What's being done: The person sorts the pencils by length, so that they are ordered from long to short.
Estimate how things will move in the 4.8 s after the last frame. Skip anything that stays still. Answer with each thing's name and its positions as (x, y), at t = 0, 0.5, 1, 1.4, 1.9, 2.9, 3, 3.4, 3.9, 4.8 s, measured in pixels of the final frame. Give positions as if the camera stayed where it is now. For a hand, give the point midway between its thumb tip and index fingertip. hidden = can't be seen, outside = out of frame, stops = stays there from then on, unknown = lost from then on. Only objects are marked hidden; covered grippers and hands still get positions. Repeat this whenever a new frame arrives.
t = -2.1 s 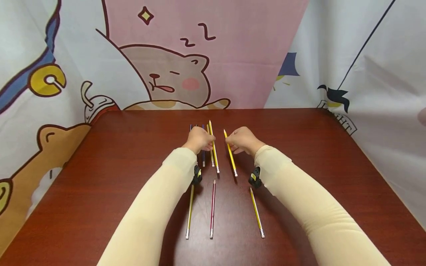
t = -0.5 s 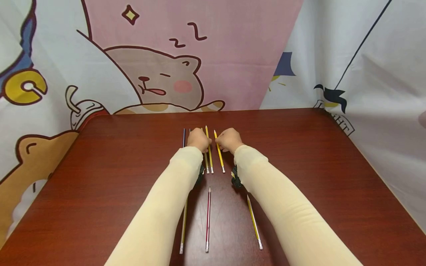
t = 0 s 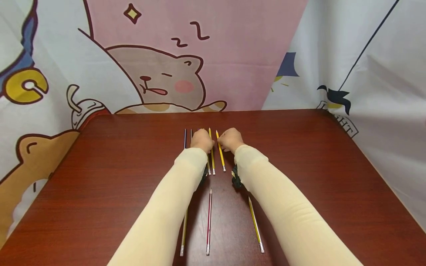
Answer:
left hand: (216, 143) (215, 141) (215, 142) (215, 142) (213, 142) (201, 139) (199, 142) (190, 159) (188, 180) (188, 206)
right hand: (224, 143) (223, 143) (225, 142) (223, 143) (222, 142) (223, 141) (222, 144) (226, 160) (223, 182) (218, 207)

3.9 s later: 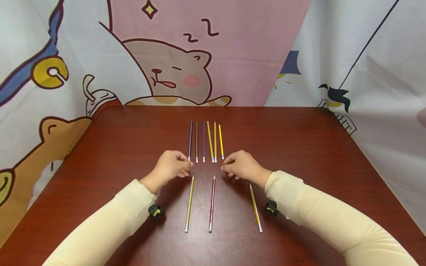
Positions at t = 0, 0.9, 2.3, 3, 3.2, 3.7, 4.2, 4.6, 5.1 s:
yellow and black striped pencil: (190, 203) (190, 203) (190, 204) (187, 204) (187, 204) (188, 201) (196, 184) (208, 169) (217, 156)
red striped pencil: (212, 203) (212, 203) (213, 203) (222, 201) (222, 200) (224, 197) (227, 183) (231, 171) (234, 158)
left hand: (195, 166) (194, 189) (196, 196) (194, 197) (195, 198) (195, 194) (202, 178) (213, 163) (222, 151)
right hand: (227, 169) (222, 191) (219, 197) (224, 196) (223, 196) (225, 191) (229, 177) (233, 165) (237, 153)

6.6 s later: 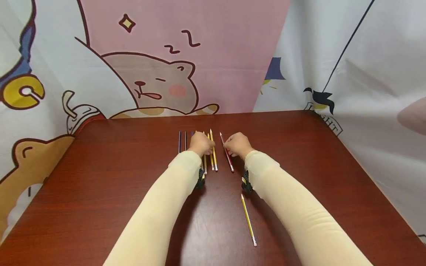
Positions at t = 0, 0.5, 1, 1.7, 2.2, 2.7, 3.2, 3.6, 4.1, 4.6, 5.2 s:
left hand: (218, 145) (222, 144) (221, 142) (219, 138) (218, 139) (220, 141) (214, 138) (211, 139) (206, 142) (206, 152) (203, 160)
right hand: (230, 147) (229, 148) (231, 149) (229, 147) (228, 147) (229, 143) (229, 143) (233, 151) (238, 165) (243, 181) (248, 201)

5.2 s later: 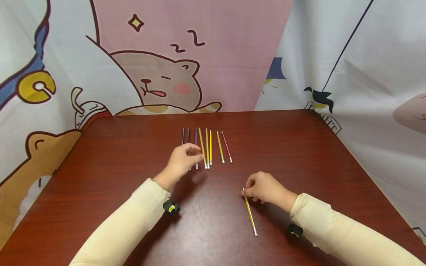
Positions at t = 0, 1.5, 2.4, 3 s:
shorter yellow striped pencil: (250, 211) (252, 208) (245, 161) (239, 147)
left hand: (207, 154) (199, 154) (191, 152) (187, 151)
right hand: (250, 194) (257, 207) (250, 161) (243, 146)

